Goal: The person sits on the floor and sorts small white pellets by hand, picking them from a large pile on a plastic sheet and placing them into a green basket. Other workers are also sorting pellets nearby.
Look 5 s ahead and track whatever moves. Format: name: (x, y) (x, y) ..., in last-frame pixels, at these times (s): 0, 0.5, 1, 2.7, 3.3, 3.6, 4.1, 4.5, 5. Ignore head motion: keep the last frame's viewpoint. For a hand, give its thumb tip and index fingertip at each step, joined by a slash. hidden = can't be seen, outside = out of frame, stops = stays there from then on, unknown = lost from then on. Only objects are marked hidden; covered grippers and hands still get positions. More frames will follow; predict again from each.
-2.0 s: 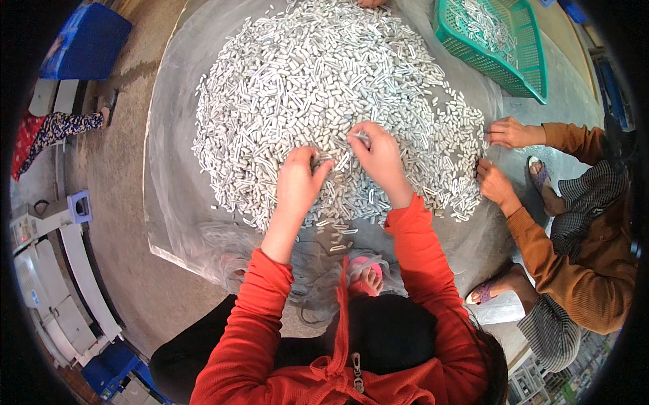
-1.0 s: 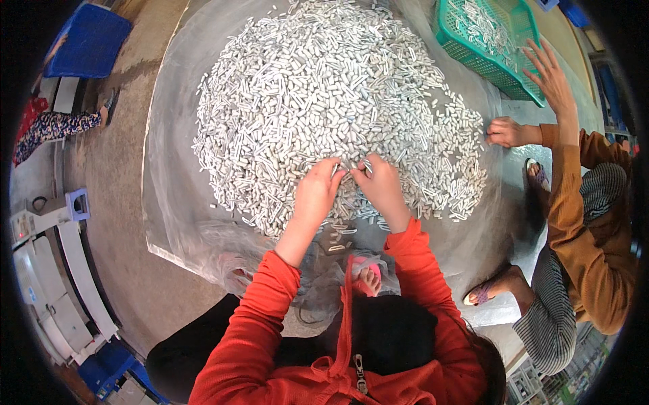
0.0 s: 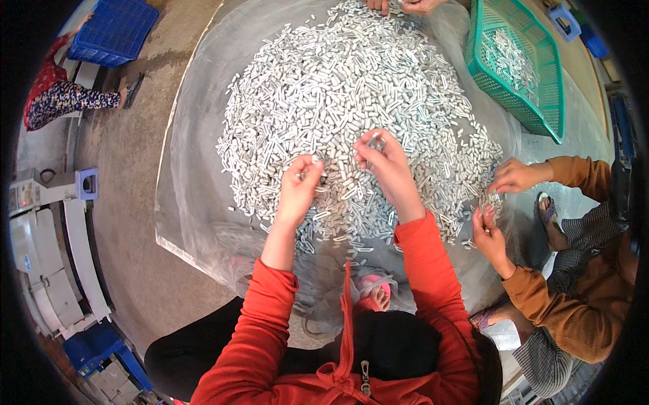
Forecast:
handful of white pellets: (372, 145) (368, 115) (332, 110) (384, 110) (391, 124) (412, 150) (525, 73) hidden hidden
small bunch of white pellets: (307, 168) (310, 119) (309, 101) (287, 111) (361, 121) hidden hidden hidden hidden
left hand: (316, 163)/(315, 166) (318, 123)/(306, 121) (317, 98)/(306, 97) (289, 101)/(296, 104) (389, 124)/(382, 127) (430, 158)/(422, 139) (350, 167)/(354, 152) (269, 227)/(249, 203) (291, 256)/(264, 213)
right hand: (360, 143)/(360, 140) (354, 117)/(358, 118) (329, 121)/(340, 114) (383, 94)/(378, 94) (402, 103)/(383, 101) (419, 129)/(398, 121) (553, 84)/(532, 70) (422, 173)/(426, 163) (359, 271)/(369, 245)

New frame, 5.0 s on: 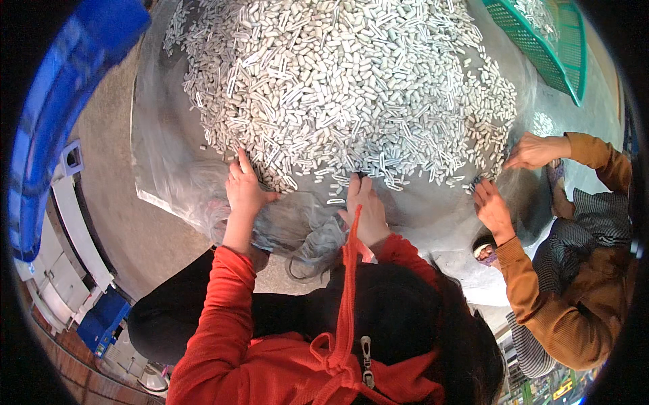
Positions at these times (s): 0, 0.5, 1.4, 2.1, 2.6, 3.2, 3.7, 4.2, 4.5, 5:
handful of white pellets: hidden hidden hidden (388, 42) (395, 48) (365, 84) (410, 79) (382, 75) (421, 54) (412, 49)
small bunch of white pellets: hidden hidden hidden hidden (281, 58) (267, 57) (274, 70) (338, 36) (301, 33) (317, 105)
left hand: (271, 194)/(238, 148) (334, 166)/(304, 145) (330, 35)/(322, 25) (344, 53)/(330, 48) (285, 48)/(289, 44) (278, 47)/(283, 46) (274, 49)/(277, 48) (344, 43)/(335, 33) (310, 31)/(313, 29) (327, 104)/(317, 107)
right hand: (346, 209)/(357, 180) (333, 172)/(345, 161) (369, 57)/(381, 53) (380, 42)/(391, 38) (401, 43)/(399, 39) (355, 86)/(369, 81) (413, 65)/(397, 61) (370, 75)/(385, 75) (408, 50)/(406, 51) (401, 48)/(402, 45)

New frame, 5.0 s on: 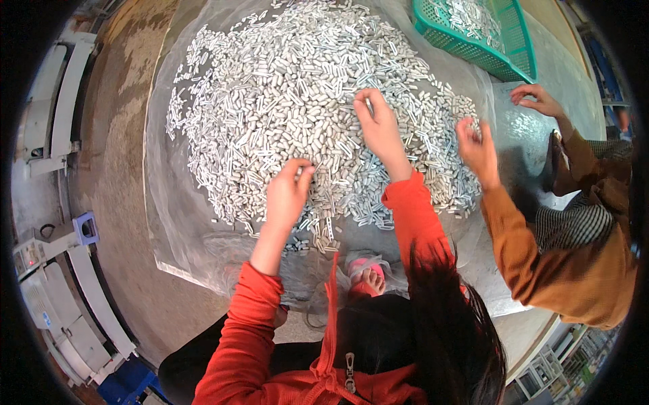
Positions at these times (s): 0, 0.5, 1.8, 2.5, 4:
handful of white pellets: (367, 103) (365, 142) (348, 170) (285, 161) (338, 132)
small bunch of white pellets: (302, 171) (277, 189) (305, 176) (249, 161) (329, 125)
left hand: (310, 168)/(303, 172) (270, 178)/(279, 181) (314, 178)/(303, 170) (255, 152)/(258, 148) (339, 129)/(334, 116)
right hand: (357, 105)/(358, 102) (354, 143)/(356, 133) (341, 171)/(349, 167) (285, 166)/(286, 160) (340, 107)/(327, 112)

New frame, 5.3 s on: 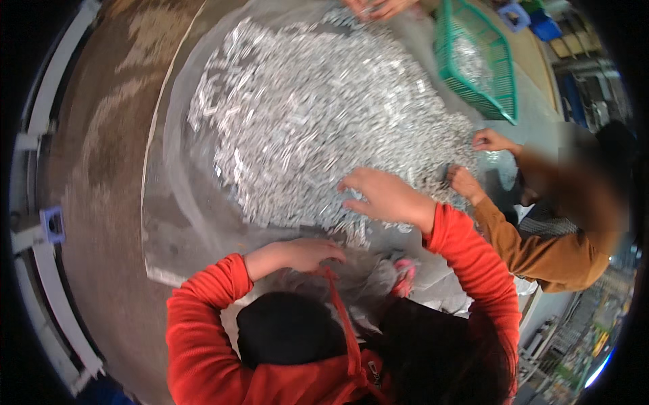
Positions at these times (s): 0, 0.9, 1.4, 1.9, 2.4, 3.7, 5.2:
translucent mesh sheet: (319, 147) (321, 176) (327, 180) (329, 190) (320, 158) stops
left hand: (328, 276)/(339, 261) (278, 225)/(279, 221) (260, 269)/(261, 259) (265, 268)/(266, 263) (315, 255)/(316, 250) (257, 259)/(237, 238) (316, 185)/(303, 151)
right hand: (349, 207)/(345, 192) (319, 248)/(306, 235) (308, 288)/(298, 278) (325, 303)/(320, 282) (333, 259)/(329, 246) (351, 242)/(368, 221) (325, 181)/(331, 166)

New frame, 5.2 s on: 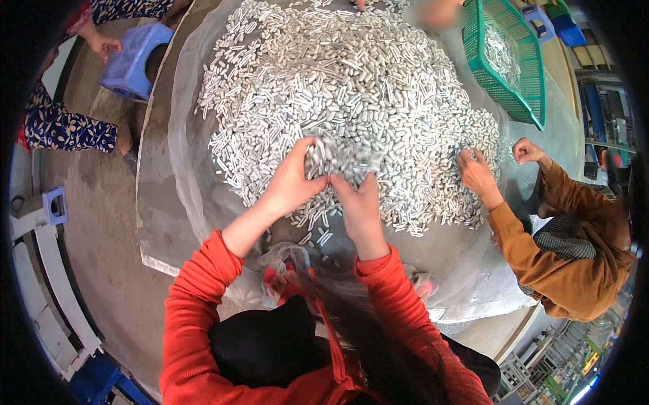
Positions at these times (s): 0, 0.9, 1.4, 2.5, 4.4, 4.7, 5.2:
handful of white pellets: hidden hidden (340, 111) (359, 103) (324, 143) (355, 157) (324, 167)
small bunch of white pellets: hidden hidden (304, 132) (267, 135) (253, 137) (256, 149) (244, 142)
left hand: (324, 179)/(312, 139) (308, 157)/(305, 142) (309, 132)/(298, 123) (272, 125)/(278, 126) (267, 144)/(255, 132) (269, 145)/(262, 144) (244, 142)/(248, 138)
right hand: (334, 176)/(344, 159) (348, 158)/(353, 150) (341, 110)/(347, 100) (353, 113)/(354, 108) (323, 146)/(330, 141) (347, 146)/(347, 137) (319, 171)/(329, 160)

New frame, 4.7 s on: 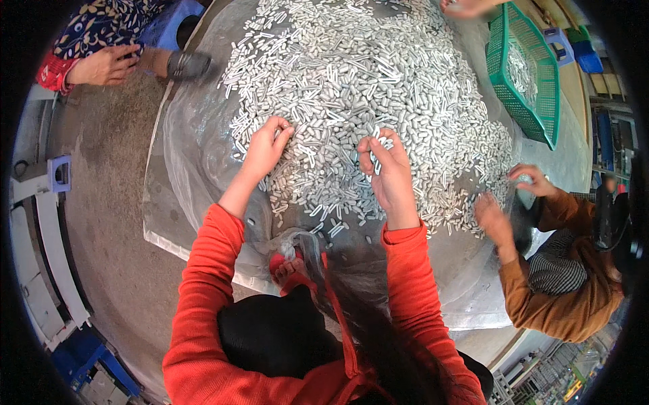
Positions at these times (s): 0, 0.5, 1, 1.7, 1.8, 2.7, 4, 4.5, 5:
handful of white pellets: (379, 150) (345, 158) (370, 168) (347, 157) (347, 154) (385, 171) (402, 170) (485, 123) (536, 93)
small bunch of white pellets: (279, 133) (269, 123) (285, 128) (302, 148) (295, 144) (305, 125) (341, 139) hidden hidden
left hand: (292, 130)/(286, 129) (269, 123)/(273, 120) (299, 129)/(293, 125) (310, 155)/(305, 143) (306, 149)/(300, 140) (319, 128)/(314, 127) (348, 143)/(345, 147) (392, 212)/(403, 190) (320, 184)/(324, 175)
right hand: (373, 139)/(374, 130) (340, 162)/(351, 152) (378, 148)/(372, 146) (342, 154)/(350, 150) (341, 151)/(349, 148) (368, 162)/(387, 162) (409, 160)/(408, 151) (396, 162)/(378, 154) (568, 115)/(541, 103)

